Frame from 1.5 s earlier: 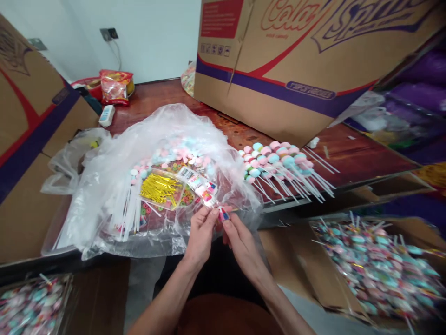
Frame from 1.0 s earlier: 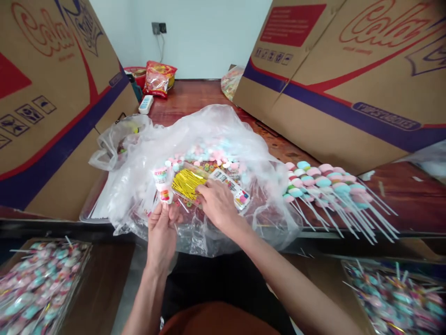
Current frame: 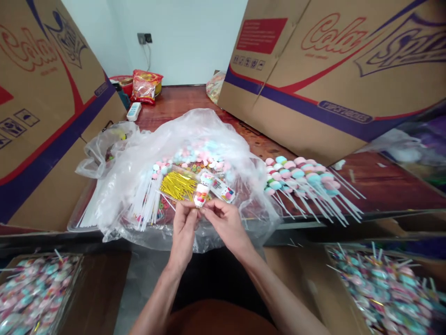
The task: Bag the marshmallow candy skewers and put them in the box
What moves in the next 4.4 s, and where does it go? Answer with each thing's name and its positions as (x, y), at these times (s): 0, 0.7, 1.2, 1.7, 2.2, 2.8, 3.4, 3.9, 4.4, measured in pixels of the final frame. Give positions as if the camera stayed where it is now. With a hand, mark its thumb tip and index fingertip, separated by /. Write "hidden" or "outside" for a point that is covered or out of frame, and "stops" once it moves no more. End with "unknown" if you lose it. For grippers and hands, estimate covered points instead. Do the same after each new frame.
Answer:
bagged marshmallow skewer: (202, 191) (222, 195) (228, 194) (242, 201) (292, 247) hidden hidden hidden hidden
gold twist tie: (199, 208) (219, 216) (226, 215) (240, 218) (312, 255) hidden hidden hidden hidden
clear printed candy bag: hidden hidden hidden hidden hidden hidden (235, 185) (248, 203) (247, 200)
right hand: (200, 208)/(201, 214) (225, 213)/(226, 219) (229, 211)/(231, 219) (248, 222)/(236, 221) (304, 250)/(297, 254) unknown

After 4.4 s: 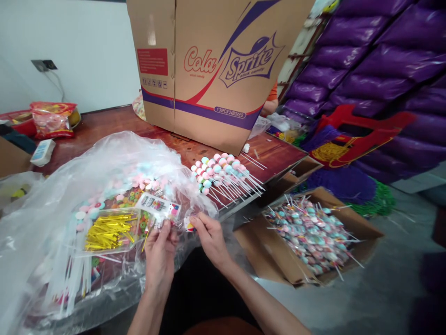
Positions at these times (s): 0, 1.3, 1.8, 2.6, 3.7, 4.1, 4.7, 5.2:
clear printed candy bag: (174, 217) (166, 218) (166, 222) (172, 219) (175, 216) (177, 216) (177, 219) (178, 220)
pastel marshmallow skewer: hidden (207, 228) (199, 238) (191, 232) (188, 229) (184, 223) (182, 226) (183, 227)
left hand: (173, 221)/(168, 228) (159, 213)/(161, 219) (162, 217)/(165, 215) (178, 221)/(179, 219) (183, 222)/(184, 220) (184, 224)/(186, 222) (181, 221)/(182, 218) (182, 222)/(182, 221)
right hand: (192, 216)/(202, 232) (237, 241)/(232, 247) (228, 245)/(227, 256) (217, 246)/(213, 253) (209, 250)/(208, 258) (204, 243)/(197, 249) (194, 242)/(192, 248) (199, 247)/(189, 244)

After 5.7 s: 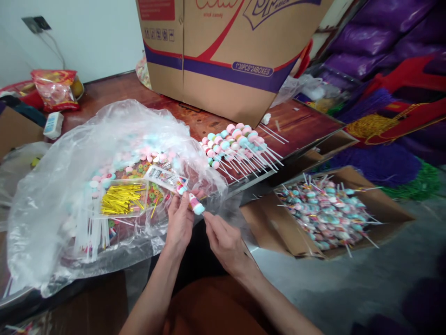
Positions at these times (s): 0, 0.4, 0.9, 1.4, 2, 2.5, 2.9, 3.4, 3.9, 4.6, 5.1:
clear printed candy bag: (185, 193) (186, 191) (185, 191) (184, 190) (182, 183) (183, 182) (182, 184) (184, 187) (173, 191) (153, 196) (110, 205)
pastel marshmallow skewer: (192, 200) (190, 198) (188, 196) (185, 192) (182, 185) (184, 184) (182, 185) (184, 187) (173, 192) (153, 196) (111, 206)
left hand: (188, 192)/(188, 191) (190, 193)/(190, 192) (191, 195)/(194, 194) (191, 194)/(197, 196) (191, 199)/(199, 204) (191, 201)/(190, 200) (189, 200)/(191, 205) (191, 208)/(192, 219) (178, 197)/(186, 198) (167, 208)/(181, 204) (118, 220)/(129, 230)
right hand: (210, 221)/(200, 213) (206, 219)/(194, 208) (202, 217)/(193, 208) (197, 212)/(189, 210) (198, 213)/(195, 222) (197, 210)/(194, 218) (195, 212)/(192, 221) (196, 210)/(195, 222) (189, 215)/(189, 228) (171, 212)/(177, 226) (157, 215)/(153, 220)

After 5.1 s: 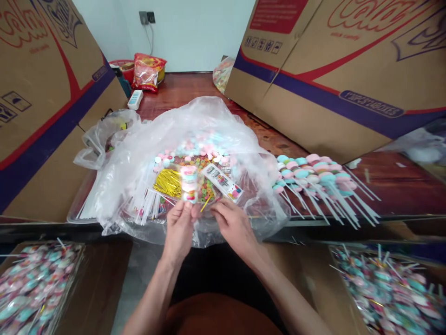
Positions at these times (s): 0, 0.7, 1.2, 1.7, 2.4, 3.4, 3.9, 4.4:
clear printed candy bag: (189, 184) (230, 185) (246, 189) (257, 199) (260, 198) (347, 240) outside outside
pastel marshmallow skewer: (189, 186) (229, 187) (246, 191) (256, 201) (259, 199) (346, 243) outside outside
gold twist tie: (206, 203) (231, 206) (237, 210) (247, 220) (252, 220) (332, 272) hidden hidden
left hand: (195, 201)/(196, 215) (225, 202)/(223, 210) (237, 212)/(231, 210) (253, 215)/(243, 218) (259, 214)/(246, 217) (341, 270)/(313, 258) unknown
right hand: (213, 211)/(207, 214) (237, 206)/(241, 202) (241, 210)/(240, 216) unknown

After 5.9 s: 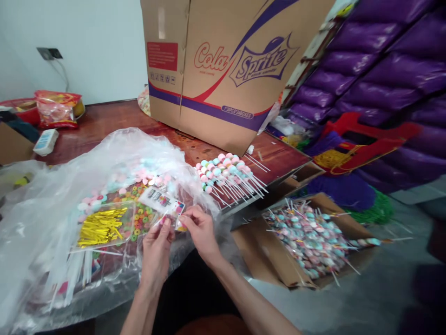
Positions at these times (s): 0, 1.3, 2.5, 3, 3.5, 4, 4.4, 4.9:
clear printed candy bag: (171, 220) (170, 206) (177, 215) (175, 218) (175, 216) (178, 214) (170, 215) (165, 218)
pastel marshmallow skewer: hidden hidden (199, 224) (193, 226) (185, 224) (182, 219) (168, 212) (162, 216)
left hand: (172, 222)/(171, 224) (161, 208)/(163, 211) (168, 212)/(167, 216) (173, 213)/(172, 211) (178, 214)/(181, 216) (185, 217)/(186, 217) (178, 219)/(181, 217) (174, 226)/(181, 224)
right hand: (182, 216)/(183, 222) (227, 177)/(224, 180) (222, 237)/(218, 244) (217, 238)/(211, 243) (205, 239)/(196, 242) (200, 233)/(193, 238) (195, 242)/(196, 256) (179, 245)/(183, 261)

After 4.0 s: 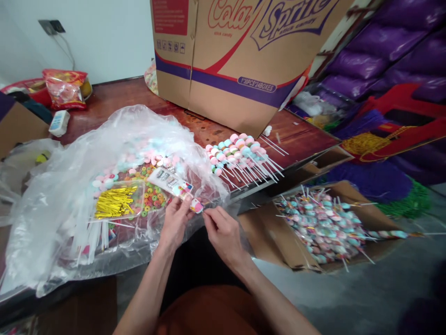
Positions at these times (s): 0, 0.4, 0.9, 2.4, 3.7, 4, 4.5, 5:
clear printed candy bag: (184, 194) (176, 194) (171, 197) (76, 212) (84, 203) (86, 202) (112, 188) (139, 187)
pastel marshmallow skewer: (188, 198) (174, 191) (169, 194) (76, 214) (85, 205) (86, 204) (113, 191) (139, 189)
gold twist tie: hidden hidden hidden hidden hidden (126, 182) (113, 213) (130, 210)
left hand: (192, 196)/(192, 197) (185, 197)/(187, 196) (181, 204)/(187, 203) (84, 230)/(93, 238) (95, 219)/(92, 223) (97, 218)/(94, 222) (116, 213)/(116, 216) (132, 208)/(137, 215)
right hand: (206, 212)/(199, 217) (201, 220)/(202, 233) (185, 222)/(189, 237) (128, 190)/(127, 188) (129, 183)/(131, 184) (128, 183)/(132, 187) (129, 204)/(132, 212) (145, 209)/(147, 215)

